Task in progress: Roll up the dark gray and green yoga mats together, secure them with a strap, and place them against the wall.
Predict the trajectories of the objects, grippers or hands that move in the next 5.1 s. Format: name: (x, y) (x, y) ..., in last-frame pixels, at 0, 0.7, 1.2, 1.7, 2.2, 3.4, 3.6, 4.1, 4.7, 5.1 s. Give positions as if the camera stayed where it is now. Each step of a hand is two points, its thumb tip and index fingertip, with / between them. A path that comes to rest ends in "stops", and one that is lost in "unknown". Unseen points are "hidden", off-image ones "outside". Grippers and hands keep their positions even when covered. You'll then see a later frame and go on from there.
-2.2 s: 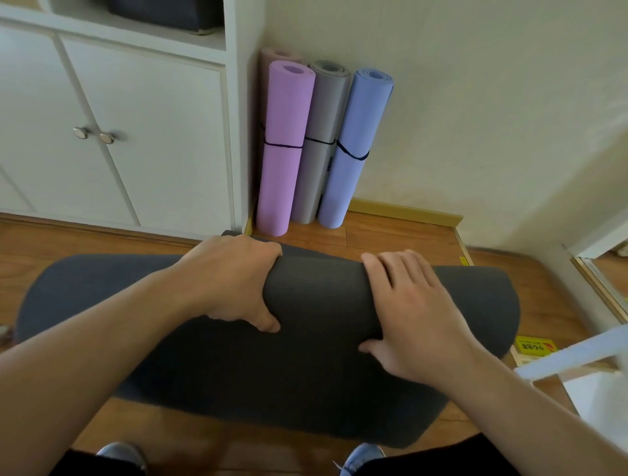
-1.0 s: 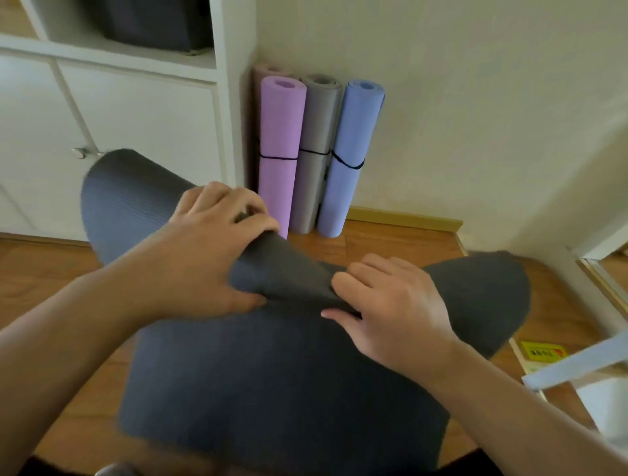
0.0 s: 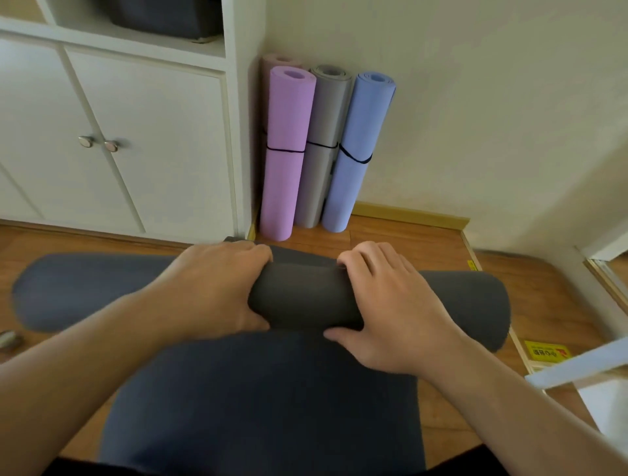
dark gray and green yoga mat: (299, 324) (301, 317) (295, 326) (285, 342) (291, 355) (284, 364) (285, 358) (284, 368) stops
left hand: (277, 321)/(268, 271) (292, 302)/(259, 265) (270, 317)/(242, 284) (273, 341)/(240, 321) (267, 321)/(241, 309) (268, 326)/(245, 321) (266, 322)/(239, 316) (275, 385)/(239, 344) (266, 369)/(250, 359) (254, 355)/(244, 330)
right hand: (323, 338)/(339, 270) (328, 306)/(358, 272) (327, 323)/(354, 281) (305, 336)/(343, 310) (317, 331)/(352, 314) (316, 330)/(332, 332) (319, 321)/(331, 317) (311, 394)/(339, 338) (331, 356)/(335, 322) (349, 345)/(340, 348)

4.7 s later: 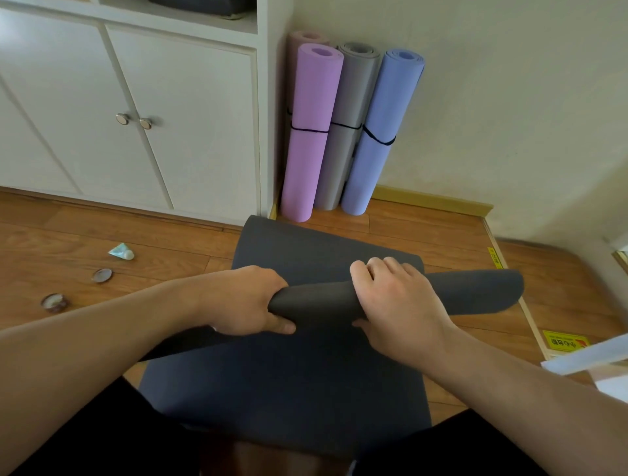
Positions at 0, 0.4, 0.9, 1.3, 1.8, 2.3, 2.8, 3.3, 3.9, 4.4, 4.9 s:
dark gray and green yoga mat: (314, 326) (312, 326) (316, 321) (320, 320) (316, 327) (313, 323) (321, 323) (323, 318) (326, 316) (321, 316) (317, 317)
left hand: (298, 327)/(283, 318) (286, 316)/(276, 293) (285, 314)/(284, 306) (283, 299)/(291, 285) (293, 341)/(290, 307) (279, 337)/(288, 314) (291, 321)/(296, 295) (298, 315)/(302, 279) (308, 311)/(313, 274) (304, 320)/(312, 272) (297, 328)/(305, 279)
right hand: (356, 321)/(361, 289) (374, 311)/(365, 313) (363, 311)/(359, 294) (369, 316)/(360, 314) (367, 322)/(355, 313) (349, 327)/(347, 293) (359, 335)/(357, 305) (359, 327)/(355, 308) (349, 328)/(353, 300) (348, 328)/(349, 296) (340, 330)/(342, 288)

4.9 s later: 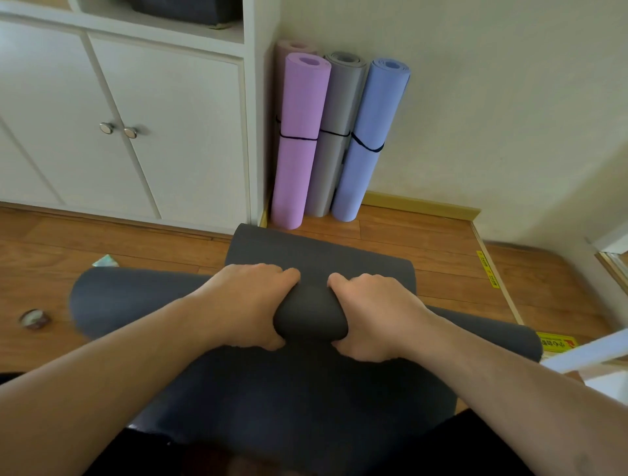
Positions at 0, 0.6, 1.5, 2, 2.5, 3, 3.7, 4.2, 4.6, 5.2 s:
dark gray and green yoga mat: (309, 329) (317, 331) (316, 334) (320, 332) (323, 333) (320, 329) (319, 323) (320, 326) (324, 322) (328, 324)
left hand: (289, 341)/(297, 290) (298, 349)/(311, 285) (303, 344)/(305, 297) (306, 339)/(310, 285) (307, 344)/(316, 282) (309, 349)/(318, 283) (315, 346)/(325, 276) (309, 344)/(316, 293) (314, 337)/(321, 289) (323, 343)/(326, 289)
right hand: (333, 342)/(335, 298) (338, 343)/(339, 303) (343, 356)/(336, 283) (345, 352)/(334, 275) (342, 344)/(337, 287) (345, 337)/(342, 291) (335, 336)/(342, 284) (336, 344)/(340, 286) (335, 347)/(335, 278) (333, 350)/(335, 289)

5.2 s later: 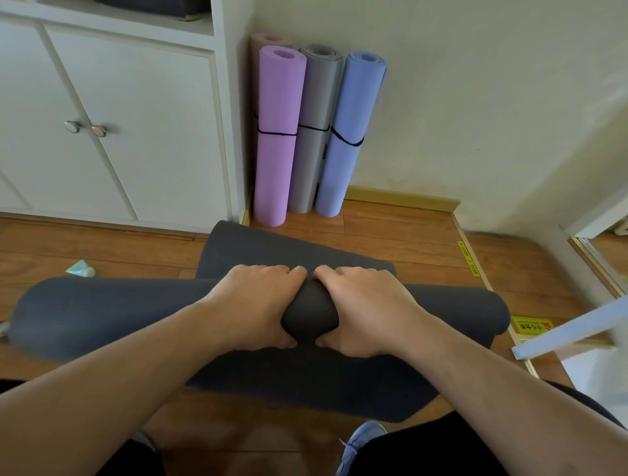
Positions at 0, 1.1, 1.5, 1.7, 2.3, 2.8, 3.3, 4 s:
dark gray and green yoga mat: (307, 319) (301, 325) (293, 329) (293, 332) (292, 352) (289, 352) (268, 350) (289, 306)
left hand: (303, 338)/(305, 284) (334, 333)/(325, 282) (323, 339)/(314, 292) (326, 353)/(325, 296) (331, 363)/(339, 305) (323, 369)/(334, 305) (325, 364)/(340, 303) (290, 327)/(289, 268)
right hand: (313, 344)/(314, 283) (427, 217)/(403, 259) (372, 240)/(368, 273) (373, 262)/(369, 269) (356, 231)/(335, 266) (420, 200)/(381, 230) (344, 365)/(345, 311) (414, 332)/(426, 289)

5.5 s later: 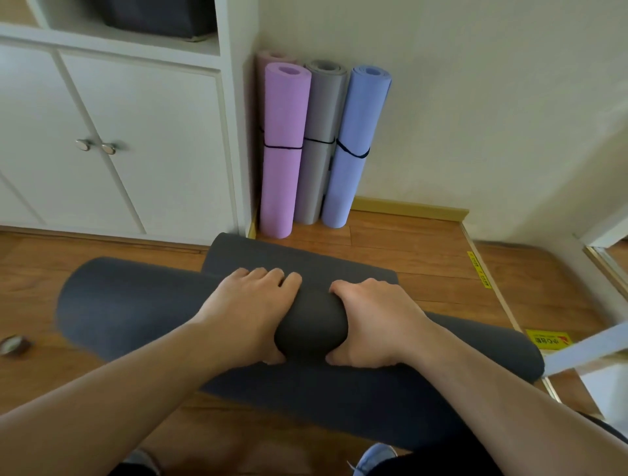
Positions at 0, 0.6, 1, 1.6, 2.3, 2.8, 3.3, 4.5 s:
left hand: (290, 354)/(302, 278) (298, 350)/(308, 271) (299, 347)/(306, 281) (303, 359)/(310, 285) (300, 365)/(313, 278) (301, 371)/(310, 292) (301, 367)/(306, 300) (300, 379)/(307, 302)
right hand: (324, 358)/(333, 307) (327, 348)/(330, 287) (327, 347)/(328, 282) (324, 354)/(324, 286) (320, 353)/(325, 284) (318, 357)/(320, 287) (316, 363)/(316, 291) (313, 369)/(311, 295)

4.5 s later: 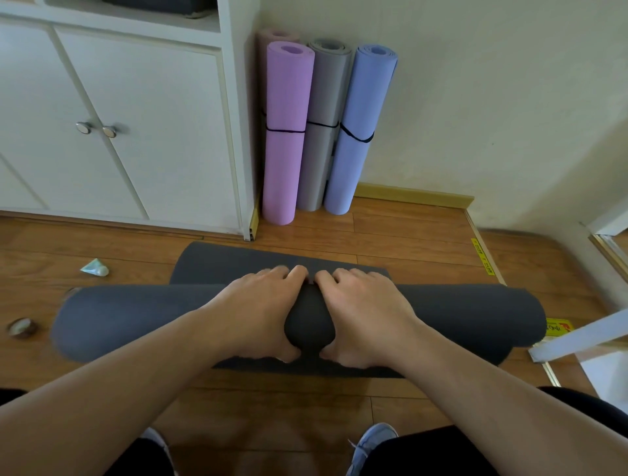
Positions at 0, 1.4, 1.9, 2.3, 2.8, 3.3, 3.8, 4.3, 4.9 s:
dark gray and green yoga mat: (308, 321) (307, 320) (307, 321) (296, 316) (302, 320) (301, 320) (294, 321) stops
left hand: (303, 358)/(310, 283) (294, 361)/(304, 289) (296, 364)/(306, 281) (287, 349)/(294, 290) (293, 352)/(303, 289) (293, 363)/(302, 285) (290, 366)/(301, 281) (290, 352)/(299, 286) (292, 351)/(297, 281)
right hand: (316, 348)/(314, 277) (312, 358)/(317, 288) (310, 353)/(319, 289) (314, 355)/(307, 273) (305, 361)/(309, 283) (302, 360)/(315, 293) (300, 358)/(307, 284) (305, 360)/(306, 277) (301, 359)/(297, 273)

